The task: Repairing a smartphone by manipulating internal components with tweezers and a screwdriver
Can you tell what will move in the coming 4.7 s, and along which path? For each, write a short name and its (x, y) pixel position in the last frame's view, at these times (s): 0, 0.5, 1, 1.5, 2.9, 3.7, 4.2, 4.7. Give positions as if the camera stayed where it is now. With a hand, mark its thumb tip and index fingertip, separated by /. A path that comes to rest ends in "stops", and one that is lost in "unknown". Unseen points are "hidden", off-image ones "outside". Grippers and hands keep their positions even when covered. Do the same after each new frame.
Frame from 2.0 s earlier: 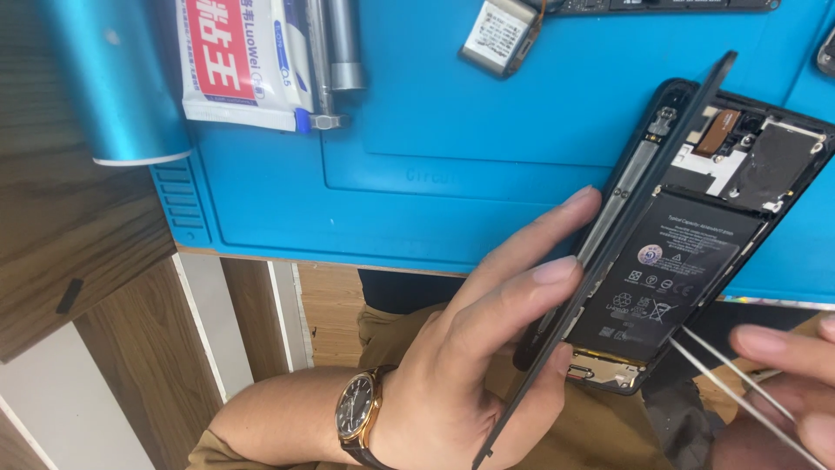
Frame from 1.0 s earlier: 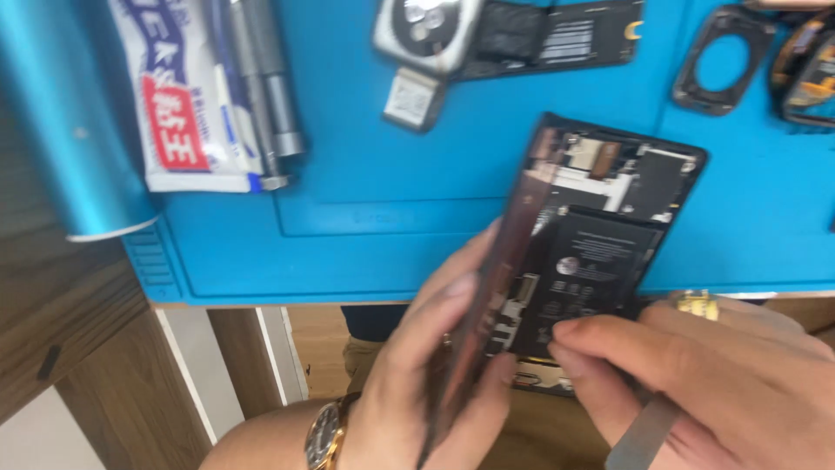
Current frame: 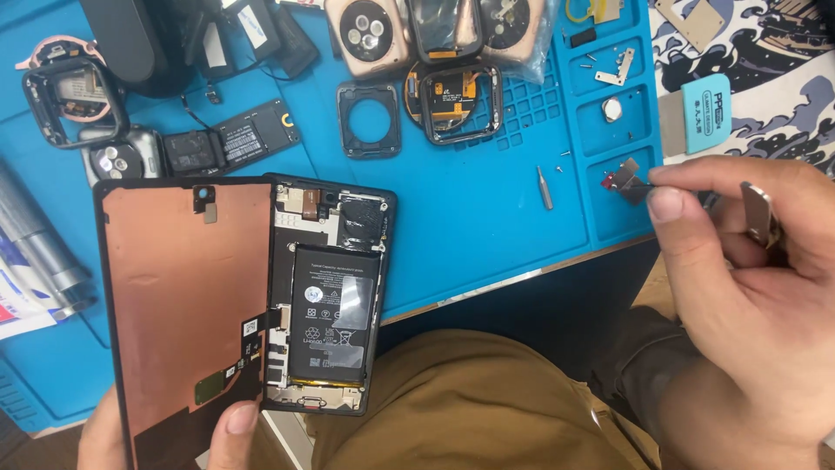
phone display panel with copper backing: (187, 320) (237, 335) (228, 342) (238, 336) (227, 340) (212, 326) (264, 291) (291, 279)
open phone body with battery: (329, 298) (349, 299) (336, 302) (343, 304) (387, 307) (345, 340) (339, 249) (339, 249)
metal tweezers: (761, 217) (596, 224) hidden hidden hidden hidden hidden hidden
small metal connector bracket: (648, 185) (556, 147) (536, 159) stops
left hand: (245, 399)/(174, 352) (234, 433)/(211, 367) (233, 447)/(196, 363) (305, 456)/(171, 407) (87, 449)/(214, 340) (167, 371)/(197, 341) (224, 383)/(204, 333) (236, 374)/(217, 338)
right hand: (661, 187)/(660, 177) (575, 170)/(571, 140) unknown

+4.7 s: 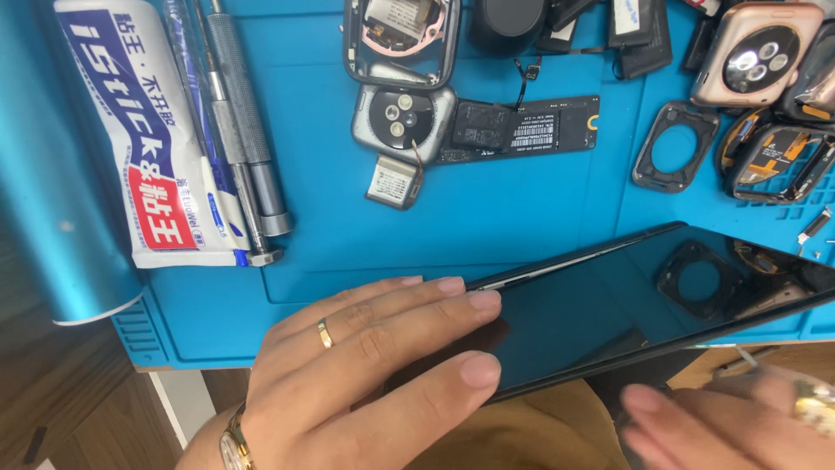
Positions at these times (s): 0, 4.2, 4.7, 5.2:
phone display panel with copper backing: (613, 307) (567, 312) (546, 309) (530, 309)
left hand: (482, 390)/(492, 350) (407, 366)/(464, 306) (417, 379)/(463, 317) (463, 391)/(462, 343)

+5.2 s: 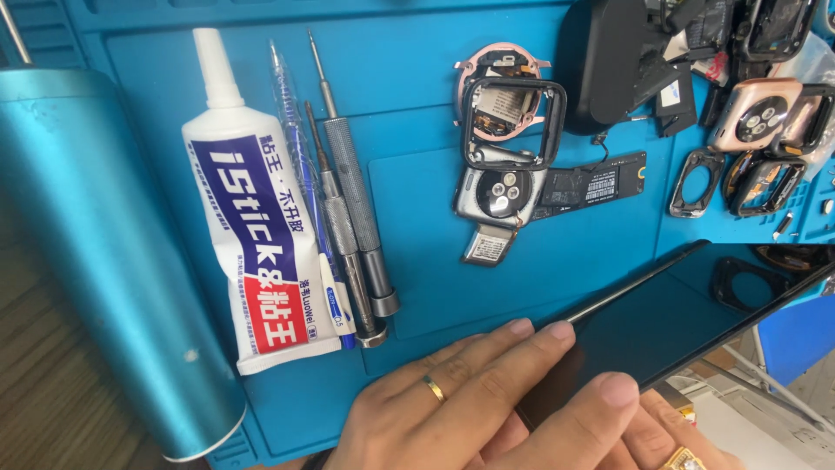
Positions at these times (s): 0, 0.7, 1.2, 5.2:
phone display panel with copper backing: (672, 324) (578, 248) outside hidden
open phone body with battery: (626, 286) (626, 286) (626, 286) (619, 333)
left hand: (618, 403)/(619, 363) (511, 460)/(398, 340) outside (602, 399)/(621, 326)

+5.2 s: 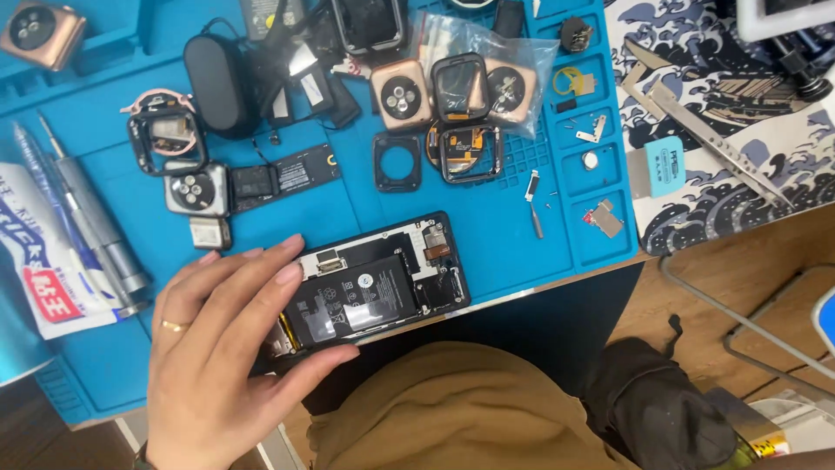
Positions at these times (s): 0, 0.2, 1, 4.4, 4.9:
open phone body with battery: (363, 287) (355, 292) (335, 288) (208, 311) (204, 315)
black electric screwdriver: hidden (798, 395) (542, 333) hidden (454, 232)
left hand: (355, 350)/(296, 268) (352, 352)/(298, 272) (328, 348)/(283, 273) (203, 323)/(175, 279) (203, 326)/(168, 280)

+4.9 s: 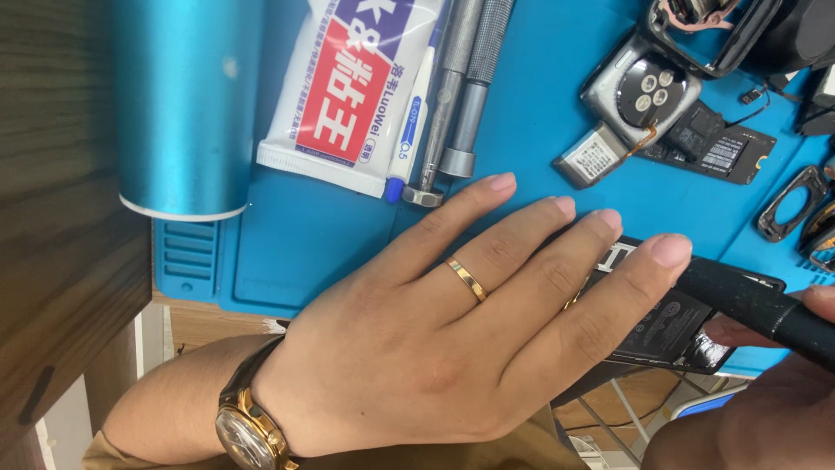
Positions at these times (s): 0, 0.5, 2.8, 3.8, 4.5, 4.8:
open phone body with battery: (659, 317) (663, 316) (656, 296) (649, 294) (644, 282) (632, 274)
black electric screwdriver: (763, 308) (762, 310) hidden (772, 348) hidden hidden
left hand: (629, 325)/(664, 250) (629, 327)/(669, 251) (680, 327)/(714, 269) (697, 311)/(731, 257) (700, 284)/(737, 248) (700, 282)/(719, 241)
right hand: (834, 341)/(819, 291) outside/(810, 294) unknown

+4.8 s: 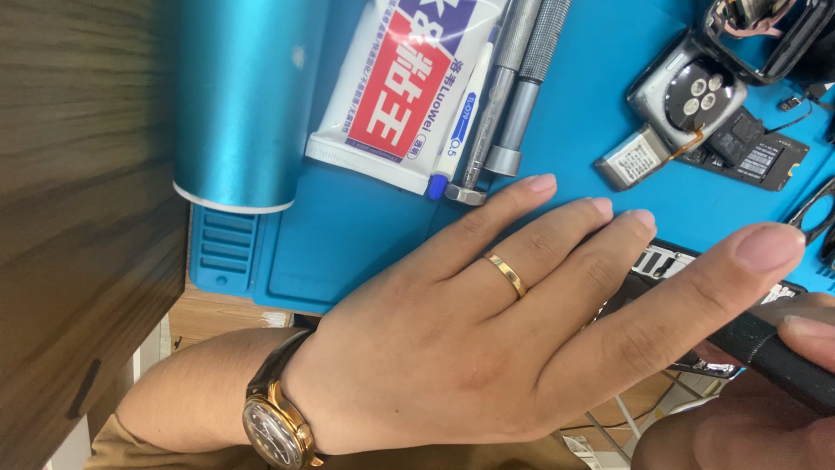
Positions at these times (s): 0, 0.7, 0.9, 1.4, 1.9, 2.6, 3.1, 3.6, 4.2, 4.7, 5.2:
open phone body with battery: (659, 285) (714, 344) (693, 342) (704, 342) (711, 345) (723, 335) (707, 335) (710, 338) (679, 334) stops
black electric screwdriver: hidden outside outside outside outside (830, 377) (826, 380) (822, 408) outside outside outside
left hand: (724, 294)/(756, 257) (657, 407)/(656, 303) (613, 390)/(632, 302) (628, 384)/(643, 301) (642, 391)/(650, 301) (647, 374)/(675, 289) (640, 381)/(645, 293) (637, 378)/(642, 293) (600, 390)/(630, 298) (596, 388)/(629, 292) (603, 393)/(633, 299)

